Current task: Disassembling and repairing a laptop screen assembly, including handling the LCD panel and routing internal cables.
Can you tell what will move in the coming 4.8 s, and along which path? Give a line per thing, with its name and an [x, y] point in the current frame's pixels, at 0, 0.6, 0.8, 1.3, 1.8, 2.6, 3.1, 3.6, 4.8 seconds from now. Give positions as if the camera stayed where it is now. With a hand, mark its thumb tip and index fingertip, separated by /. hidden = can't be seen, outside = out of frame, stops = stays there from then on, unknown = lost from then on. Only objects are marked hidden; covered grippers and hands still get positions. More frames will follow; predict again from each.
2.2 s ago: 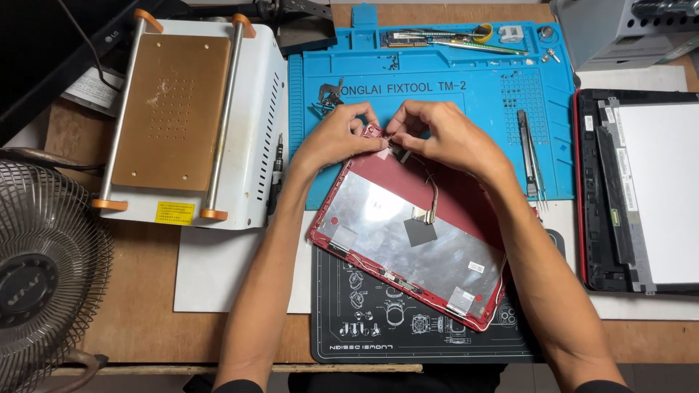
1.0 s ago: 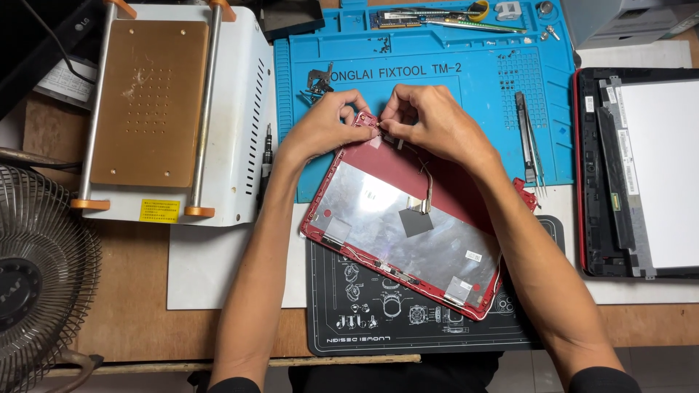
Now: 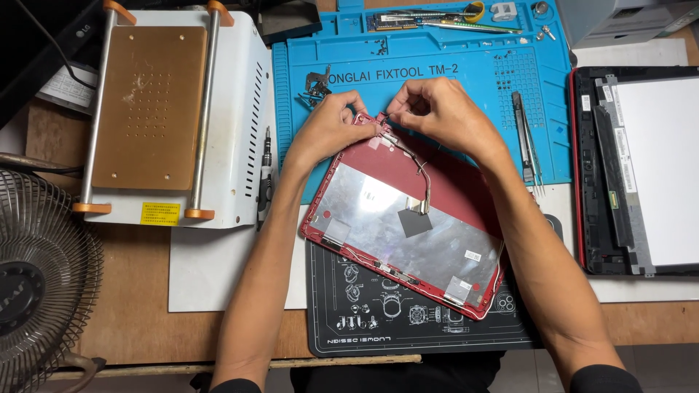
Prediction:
red laptop screen back cover: [413, 216] [414, 218] [415, 219] [415, 219] [419, 218] [428, 173] [418, 115] [416, 109] [386, 240]
left hand: [377, 131]/[365, 123] [377, 127]/[364, 124] [377, 128]/[364, 125] [378, 126]/[364, 125] [375, 115]/[378, 111] [307, 44]/[381, 74] [349, 69]/[375, 58] [365, 104]/[375, 79] [381, 190]/[390, 181]
right hand: [395, 120]/[394, 118] [393, 127]/[393, 126] [392, 128]/[393, 131] [400, 120]/[394, 118] [389, 134]/[387, 107] [436, 72]/[443, 36] [493, 32]/[513, 4] [501, 34]/[517, 7] [387, 169]/[380, 138]

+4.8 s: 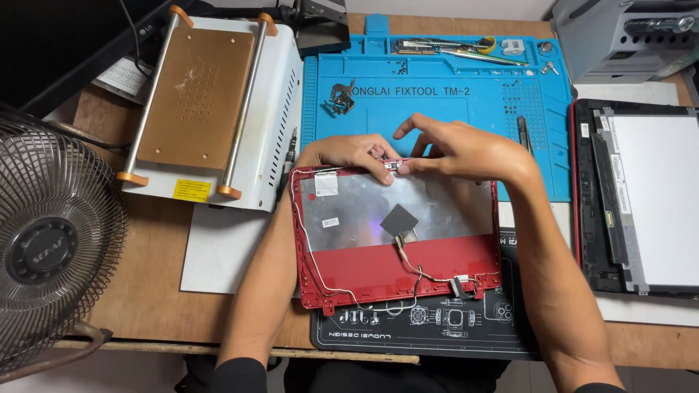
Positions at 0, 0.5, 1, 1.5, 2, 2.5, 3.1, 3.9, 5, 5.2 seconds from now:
red laptop screen back cover: [396, 237] [411, 238] [423, 212] [417, 220] [411, 241] [409, 246] stops
left hand: [396, 189]/[404, 184] [406, 145]/[410, 165] [371, 102]/[378, 105] [390, 143]/[389, 116] [387, 158]/[378, 142] [382, 161]/[375, 146] [380, 158]/[379, 140] [381, 159]/[390, 134] [380, 160]/[387, 139] [380, 160]/[387, 140]
right hand: [404, 169]/[399, 143] [417, 173]/[411, 151] [467, 162]/[455, 151] [461, 185]/[455, 166] [431, 179]/[436, 170] [421, 167]/[422, 163] [426, 165]/[424, 164] stops

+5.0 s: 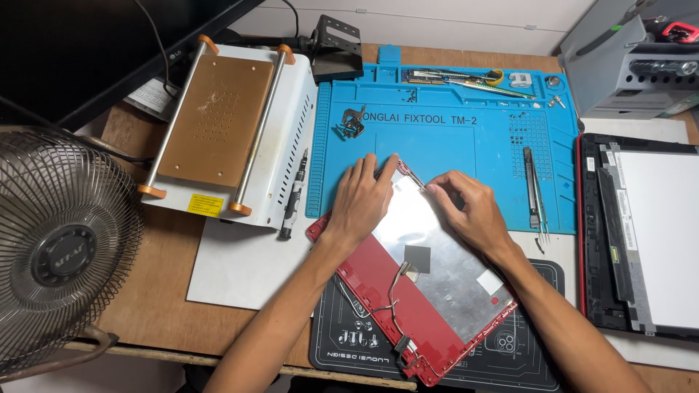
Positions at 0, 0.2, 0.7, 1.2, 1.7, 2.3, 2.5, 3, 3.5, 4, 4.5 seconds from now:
left hand: [386, 182]/[394, 162] [386, 182]/[394, 163] [392, 178]/[401, 153] [394, 176]/[400, 165] stops
right hand: [431, 187]/[429, 189] [431, 187]/[429, 189] [433, 187]/[431, 192] [432, 187]/[430, 191] [434, 187]/[433, 190] [429, 192]/[427, 187] [426, 196]/[423, 187] [412, 203]/[408, 184] [412, 203]/[407, 181] [406, 199]/[400, 175] [403, 197]/[400, 174]

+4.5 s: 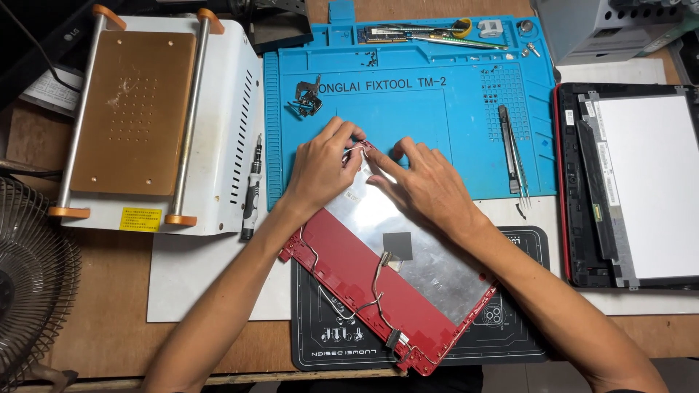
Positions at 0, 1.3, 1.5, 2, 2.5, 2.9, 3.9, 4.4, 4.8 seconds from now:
left hand: [360, 148]/[363, 143] [366, 155]/[363, 151] [367, 154]/[362, 151] [367, 156]/[360, 157] [365, 162]/[357, 166] [363, 167]/[357, 169] [367, 154]/[363, 157] [368, 151]/[368, 151] [368, 149]/[372, 147]
right hand: [374, 177]/[368, 151] [425, 149]/[415, 146] [424, 147]/[414, 147] [410, 171]/[408, 175] [432, 153]/[419, 162] [417, 171]/[408, 178] [411, 185]/[406, 189] stops

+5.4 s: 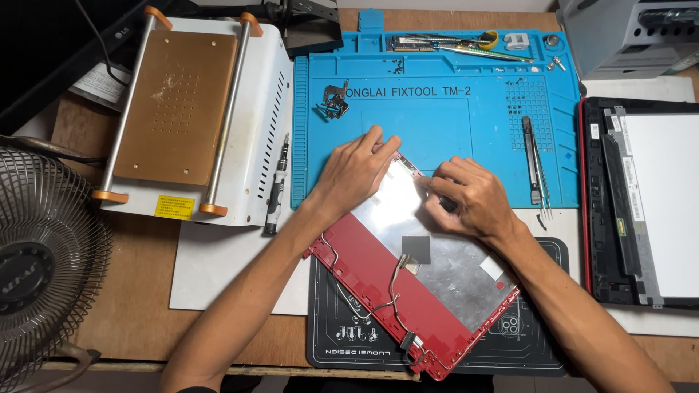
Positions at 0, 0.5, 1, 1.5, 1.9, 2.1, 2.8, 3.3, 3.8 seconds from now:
left hand: [391, 152]/[398, 145] [390, 149]/[401, 144] [392, 148]/[397, 148] [398, 170]/[399, 172] [409, 170]/[402, 173] [413, 169]/[403, 174] [385, 153]/[384, 154] stops
right hand: [433, 188]/[424, 189] [431, 189]/[425, 192] [431, 190]/[424, 192] [431, 188]/[424, 191] [430, 189]/[424, 192] [430, 189]/[424, 193] [430, 184]/[421, 187] [424, 188]/[406, 175] [420, 188]/[405, 174]

